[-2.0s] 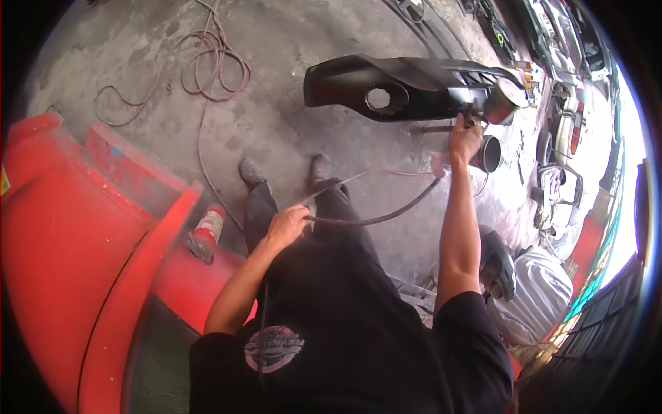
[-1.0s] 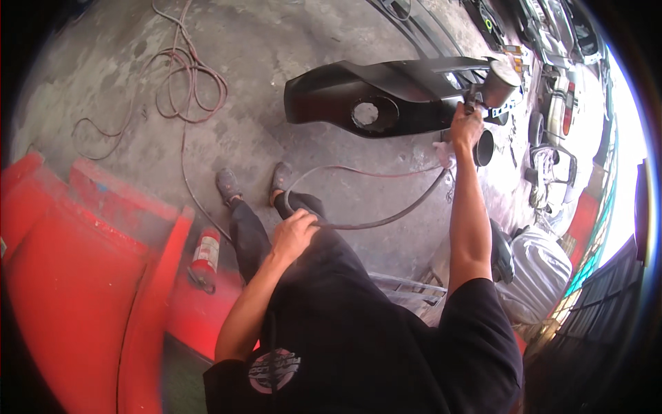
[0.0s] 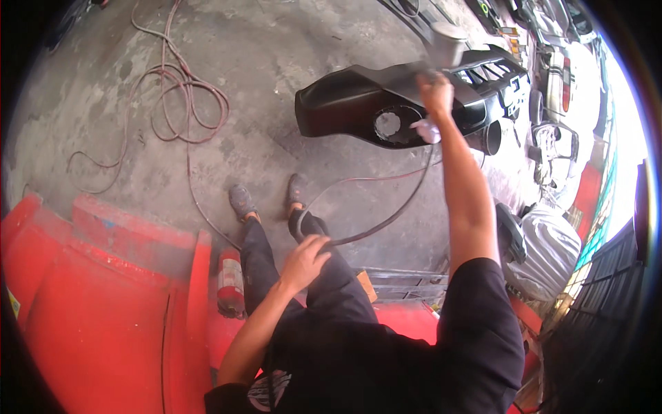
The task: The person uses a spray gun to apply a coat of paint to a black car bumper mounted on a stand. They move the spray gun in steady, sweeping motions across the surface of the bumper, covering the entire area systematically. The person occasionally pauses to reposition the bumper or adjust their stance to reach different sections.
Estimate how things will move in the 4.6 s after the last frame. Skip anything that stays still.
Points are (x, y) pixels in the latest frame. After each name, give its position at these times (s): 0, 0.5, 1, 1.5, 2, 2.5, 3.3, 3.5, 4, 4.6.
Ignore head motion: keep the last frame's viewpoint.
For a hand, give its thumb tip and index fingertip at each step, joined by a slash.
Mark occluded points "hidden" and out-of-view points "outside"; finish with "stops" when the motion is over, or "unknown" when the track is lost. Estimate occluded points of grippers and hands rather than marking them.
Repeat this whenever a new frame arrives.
silver spray gun with paint cup: (441, 62) (360, 82) (336, 129) (336, 139) (359, 162) (424, 190) (499, 165) (506, 161) (548, 136) (524, 131)
long air hose: (372, 230) (324, 256) (313, 283) (309, 282) (315, 288) (334, 289) (436, 254) (453, 245) (479, 191) (466, 199)
left hand: (328, 255)/(326, 240) (281, 269)/(279, 263) (264, 286)/(264, 280) (262, 283)/(263, 277) (274, 288)/(274, 282) (292, 268)/(298, 261) (420, 236)/(422, 227) (441, 226)/(441, 217) (464, 195)/(463, 189) (457, 195)/(456, 190)
right hand: (418, 76)/(428, 77) (343, 106)/(353, 106) (324, 156)/(330, 150) (324, 164)/(330, 156) (345, 183)/(350, 178) (408, 207)/(410, 205) (488, 188)/(491, 178) (499, 185)/(499, 174) (537, 136)/(538, 135) (521, 152)/(520, 142)

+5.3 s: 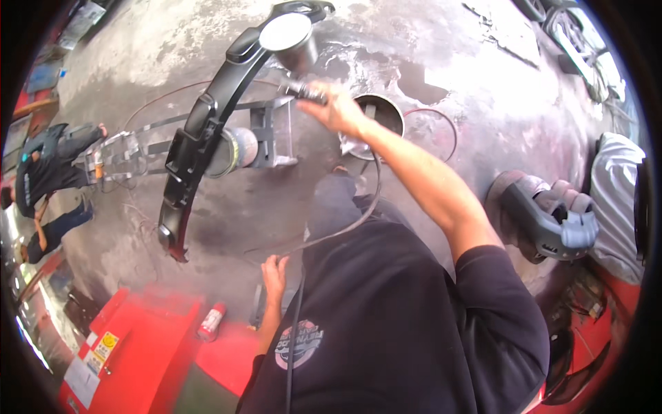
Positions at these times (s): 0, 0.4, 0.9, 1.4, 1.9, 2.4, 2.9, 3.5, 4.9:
silver spray gun with paint cup: (297, 68) (343, 27) outside outside outside outside outside outside (239, 4)
long air hose: (336, 234) (359, 212) (427, 162) (468, 143) (434, 92) (450, 103) (452, 45) (467, 45) (434, 42)
left hand: (287, 260)/(280, 262) (300, 235)/(291, 239) (392, 199)/(381, 207) (437, 169)/(424, 171) (414, 128)/(404, 132) (414, 119)/(406, 122) (429, 68)/(422, 72) (432, 64)/(424, 68) (426, 61)/(417, 64)
right hand: (301, 107)/(300, 90) (341, 61)/(340, 54) (382, 12)/(384, 13) (387, 10)/(372, 8) outside outside outside outside (254, 10)/(256, 11)

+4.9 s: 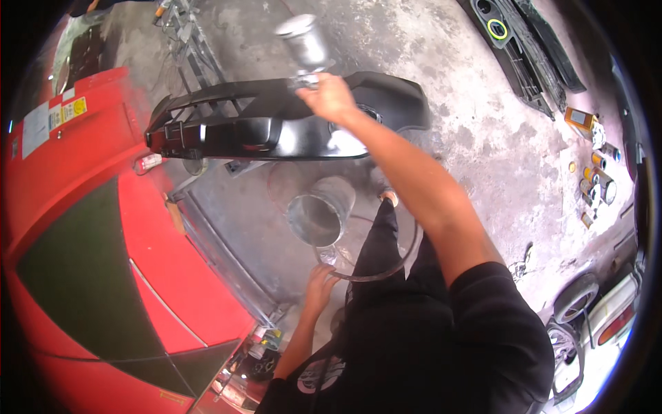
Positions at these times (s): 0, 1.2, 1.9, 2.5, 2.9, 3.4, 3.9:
silver spray gun with paint cup: (306, 62) (381, 69) (363, 94) (484, 125) (300, 134) (268, 170) (413, 181)
long air hose: (372, 277) (381, 284) (381, 294) (394, 294) (347, 302) (333, 299) (336, 304)
left hand: (339, 279)/(334, 271) (331, 278)/(327, 267) (330, 283)/(326, 272) (331, 286)/(329, 277) (297, 286)/(294, 276) (293, 281)/(290, 274) (288, 277)/(285, 268)
right hand: (300, 95)/(312, 86) (364, 96)/(379, 90) (344, 131)/(348, 122) (459, 138)/(469, 140) (287, 174)/(296, 158) (267, 211)/(274, 193) (383, 198)/(390, 196)

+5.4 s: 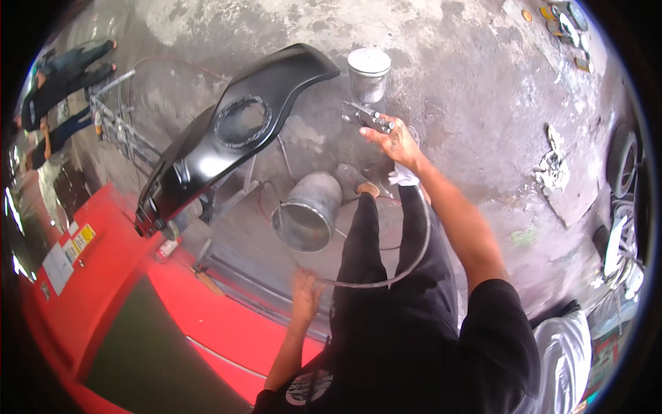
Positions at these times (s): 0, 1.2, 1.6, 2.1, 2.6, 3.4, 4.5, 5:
silver spray gun with paint cup: (367, 97) (355, 23) (380, 50) (269, 189) (317, 179) (155, 274) (141, 261) (132, 256)
long air hose: (374, 285) (417, 201) (422, 238) (384, 295) (328, 325) (246, 323) (193, 305) (181, 300)
left hand: (323, 285)/(319, 277) (378, 218)/(375, 208) (350, 246)/(346, 237) (315, 299)/(309, 292) (277, 318)/(272, 312) (220, 320)/(216, 316) (172, 300)/(169, 297) (172, 291)/(170, 288)
right hand: (368, 127)/(372, 117) (361, 42)/(365, 29) (375, 77)/(380, 69) (282, 230)/(281, 215) (299, 193)/(316, 186) (168, 283)/(167, 276) (151, 269)/(151, 264) (146, 254)/(147, 251)

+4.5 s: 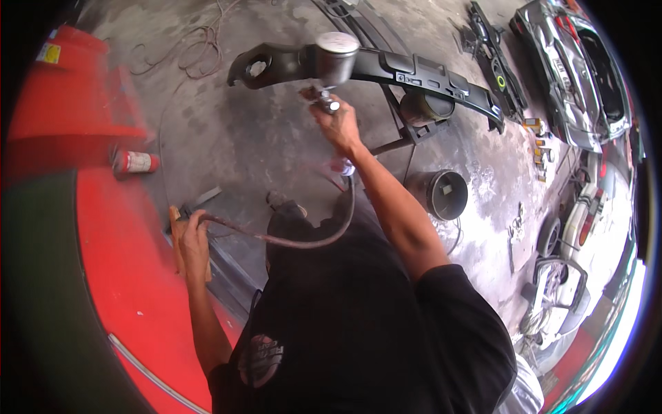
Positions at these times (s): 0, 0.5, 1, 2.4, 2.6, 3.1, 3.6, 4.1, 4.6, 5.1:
silver spray gun with paint cup: (331, 79) (467, 78) (336, 40) outside outside (214, 16) (212, 44) (252, 30) (257, 19) (345, 16)
long air hose: (295, 244) (336, 206) (276, 207) (138, 99) (142, 81) (162, 37) (196, 6) (236, 2) outside outside
left hand: (204, 224)/(200, 214) (249, 194)/(248, 188) (198, 182)/(198, 176) (119, 74)/(123, 72) (131, 53)/(134, 51) (177, 10)/(182, 10) outside outside outside outside
right hand: (315, 107)/(321, 103) (440, 90)/(448, 92) (316, 62)/(327, 59) (214, 2)/(220, 6) outside/(218, 1) (210, 10)/(213, 16) (219, 27)/(220, 36) (270, 17)/(266, 25) (274, 10)/(269, 17) (348, 7)/(342, 15)

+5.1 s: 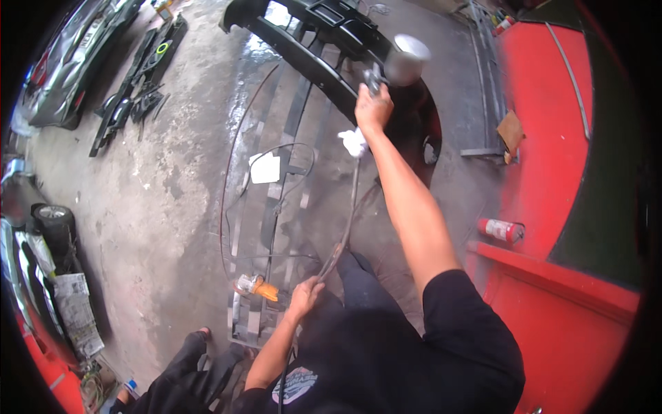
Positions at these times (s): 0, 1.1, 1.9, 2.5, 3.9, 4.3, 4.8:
silver spray gun with paint cup: (391, 70) (353, 66) (407, 103) (460, 208) (343, 116) (366, 139) (401, 188)
long air hose: (344, 240) (340, 238) (343, 259) (349, 298) (334, 258) (338, 265) (351, 306)
left hand: (322, 286)/(320, 279) (325, 283)/(322, 279) (315, 293)/(313, 286) (308, 300)/(307, 296) (315, 297)/(313, 292) (317, 304)/(315, 298) (313, 311)/(315, 306)
right hand: (363, 85)/(373, 87) (327, 84)/(333, 85) (379, 119)/(385, 118) (430, 203)/(433, 205) (324, 131)/(335, 131) (339, 148)/(351, 146) (376, 195)/(379, 195)

